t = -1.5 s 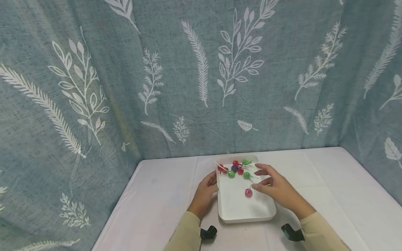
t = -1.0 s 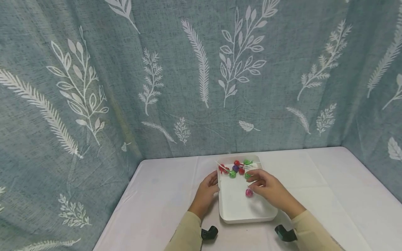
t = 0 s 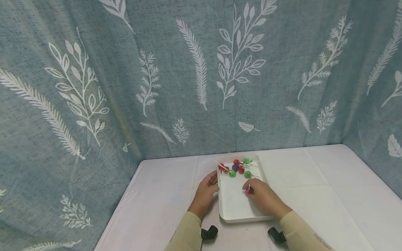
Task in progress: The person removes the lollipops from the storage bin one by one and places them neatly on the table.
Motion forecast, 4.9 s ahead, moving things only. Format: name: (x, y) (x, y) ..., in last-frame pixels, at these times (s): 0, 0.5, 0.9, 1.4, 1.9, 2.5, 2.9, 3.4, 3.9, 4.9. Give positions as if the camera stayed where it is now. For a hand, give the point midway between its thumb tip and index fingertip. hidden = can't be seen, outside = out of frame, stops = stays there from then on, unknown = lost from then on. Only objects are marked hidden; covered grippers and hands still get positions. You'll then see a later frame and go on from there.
pink lollipop: (249, 192) (249, 192) (248, 192) (250, 187) (257, 178) (280, 168) (287, 166) (289, 163) (285, 164) (283, 165)
right hand: (237, 191) (236, 191) (236, 191) (238, 187) (244, 177) (269, 164) (276, 163) (278, 159) (275, 160) (272, 161)

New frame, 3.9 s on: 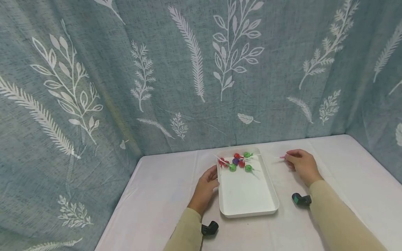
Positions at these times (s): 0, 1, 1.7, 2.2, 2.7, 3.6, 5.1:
right hand: (276, 153) (273, 155) (274, 155) (277, 151) (271, 145) (254, 146) (237, 157)

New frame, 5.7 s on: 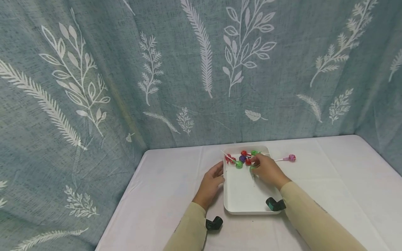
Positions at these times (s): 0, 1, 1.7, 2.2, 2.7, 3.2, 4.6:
green lollipop: (253, 168) (252, 160) (259, 153) (263, 151) (269, 149) (276, 148) (294, 157)
right hand: (242, 165) (242, 158) (247, 151) (252, 149) (258, 147) (264, 146) (282, 154)

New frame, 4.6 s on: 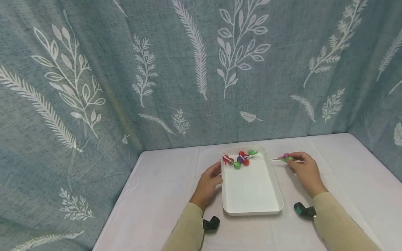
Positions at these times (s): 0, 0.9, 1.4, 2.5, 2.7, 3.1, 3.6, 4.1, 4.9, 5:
right hand: (277, 156) (279, 158) (279, 158) (273, 160) (273, 158) (273, 154) (276, 151) (276, 148) (266, 145) (264, 145)

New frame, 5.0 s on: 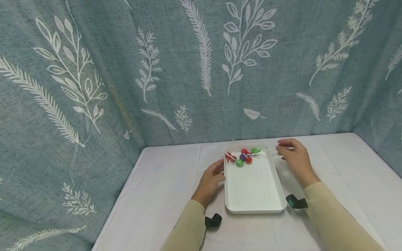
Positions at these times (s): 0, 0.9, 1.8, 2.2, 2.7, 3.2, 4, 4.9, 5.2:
right hand: (268, 142) (256, 140) (240, 148) (238, 151) (237, 157) (236, 163) (238, 163) (240, 152) (240, 152)

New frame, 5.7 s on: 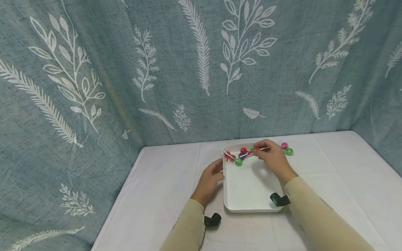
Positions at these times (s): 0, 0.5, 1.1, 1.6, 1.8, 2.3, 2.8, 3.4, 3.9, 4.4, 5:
red lollipop: (257, 149) (265, 146) (272, 147) (279, 154) (282, 155) (288, 156) (293, 156) (292, 157) stops
right hand: (245, 147) (252, 145) (260, 144) (267, 150) (269, 151) (275, 152) (282, 153) stops

